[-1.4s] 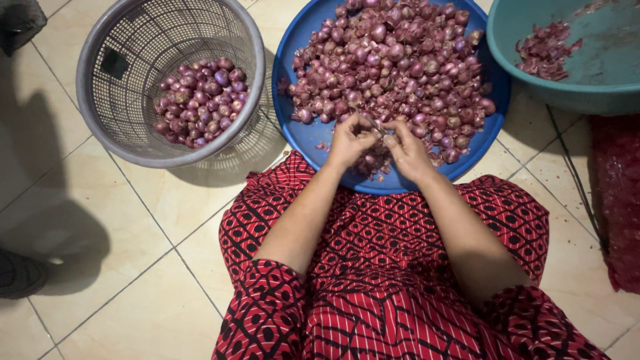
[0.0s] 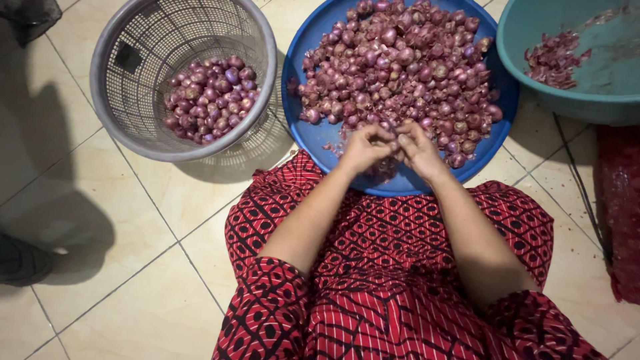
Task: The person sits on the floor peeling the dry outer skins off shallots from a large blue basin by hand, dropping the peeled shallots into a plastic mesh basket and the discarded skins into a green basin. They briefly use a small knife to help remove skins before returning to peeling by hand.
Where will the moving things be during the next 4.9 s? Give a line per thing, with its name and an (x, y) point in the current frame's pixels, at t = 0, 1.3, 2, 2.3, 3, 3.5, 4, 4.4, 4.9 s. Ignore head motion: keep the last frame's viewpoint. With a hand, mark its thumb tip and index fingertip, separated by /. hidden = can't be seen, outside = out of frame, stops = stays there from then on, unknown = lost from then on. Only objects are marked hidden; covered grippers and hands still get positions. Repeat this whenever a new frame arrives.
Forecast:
purple shallot: (392, 143) (384, 138) (380, 133) (380, 137) (381, 141) (390, 145) (381, 136) stops
left hand: (392, 145)/(389, 137) (383, 137)/(381, 132) (379, 138)/(376, 126) (379, 139)/(374, 127) (381, 143)/(377, 135) (388, 148)/(387, 138) (379, 139)/(372, 124) (382, 143)/(373, 124) (381, 144)/(376, 125)
right hand: (401, 135)/(397, 129) (391, 145)/(394, 131) (400, 134)/(396, 126) (392, 147)/(389, 132) (391, 147)/(390, 138) (397, 141)/(397, 141) (397, 144)/(391, 130) (404, 140)/(399, 129) (399, 143)/(395, 128)

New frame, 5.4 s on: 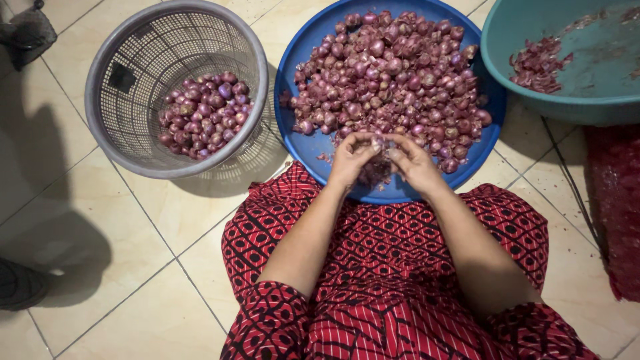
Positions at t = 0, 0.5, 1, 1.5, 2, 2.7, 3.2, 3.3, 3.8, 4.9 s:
small knife with green handle: (389, 147) (392, 145) (391, 147) (397, 141) (411, 136) (413, 140) (413, 141) (412, 146) (396, 146) (390, 147)
purple shallot: hidden hidden hidden hidden hidden hidden hidden (343, 127) (380, 141) (381, 144)
left hand: (376, 147)/(372, 135) (373, 144)/(370, 138) (373, 145)/(367, 140) (378, 151)/(377, 139) (379, 151)/(380, 143) (382, 148)/(376, 132) (346, 124)/(345, 114) (348, 134)/(351, 123) (377, 138)/(376, 134) (385, 142)/(382, 127)
right hand: (391, 150)/(386, 136) (395, 150)/(392, 134) (394, 154)/(389, 140) (399, 145)/(396, 130) (401, 143)/(403, 142) (402, 140)/(402, 137) (404, 146)/(404, 142) (402, 150)/(403, 146) (385, 155)/(396, 133) (399, 158)/(398, 131)

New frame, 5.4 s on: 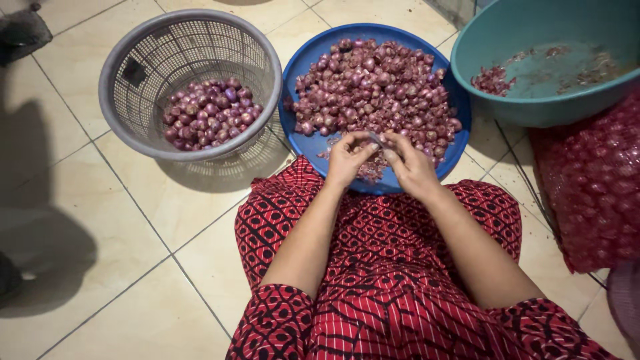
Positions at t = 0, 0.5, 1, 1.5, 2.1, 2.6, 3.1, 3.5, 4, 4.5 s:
small knife with green handle: (381, 144) (383, 148) (384, 143) (382, 142) (382, 146) (381, 144) (383, 140) (383, 147) (385, 149) (403, 149)
purple shallot: (372, 146) (371, 151) (364, 140) (366, 145) (367, 144) (366, 145) (370, 143) (371, 151) (378, 159) hidden
left hand: (373, 148)/(370, 136) (374, 154)/(370, 142) (366, 145)/(360, 129) (365, 151)/(365, 134) (364, 147)/(364, 137) (364, 148)/(363, 137) (364, 149)/(363, 137) (366, 150)/(366, 143) (374, 158)/(373, 155) (299, 116)/(278, 99)
right hand: (387, 152)/(388, 135) (381, 150)/(382, 143) (387, 152)/(381, 137) (387, 154)/(381, 139) (388, 159)/(380, 141) (386, 156)/(379, 140) (389, 152)/(385, 137) (384, 158)/(378, 138) (385, 156)/(384, 149) (394, 148)/(399, 146)

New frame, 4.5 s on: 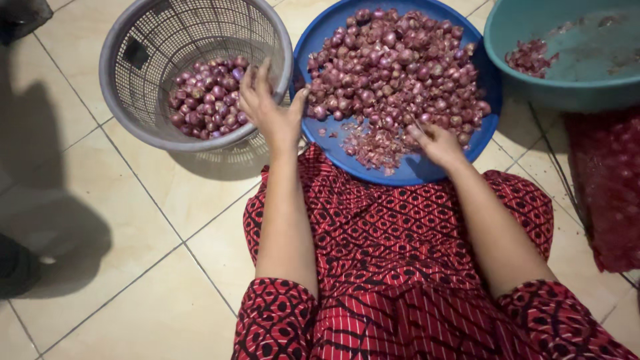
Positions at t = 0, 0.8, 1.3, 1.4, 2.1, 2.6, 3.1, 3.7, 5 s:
small knife with green handle: (422, 130) (395, 116) (381, 123) (379, 122) (374, 124) (377, 123) (388, 110) stops
purple shallot: hidden (369, 133) (369, 131) (368, 131) (368, 132) (368, 131) (374, 116) stops
left hand: (311, 97)/(289, 79) (378, 137)/(373, 128) (373, 133)/(367, 126) (372, 133)/(366, 126) (369, 135)/(364, 128) (371, 132)/(367, 125) (373, 119)/(370, 110) (373, 117)/(372, 112) (375, 118)/(371, 105)
right hand: (412, 130)/(418, 127) (391, 125)/(400, 117) (380, 132)/(385, 117) (382, 130)/(386, 119) (377, 133)/(379, 120) (378, 135)/(384, 120) (386, 108)/(383, 101) (385, 117)/(386, 109) (393, 117)/(389, 110)

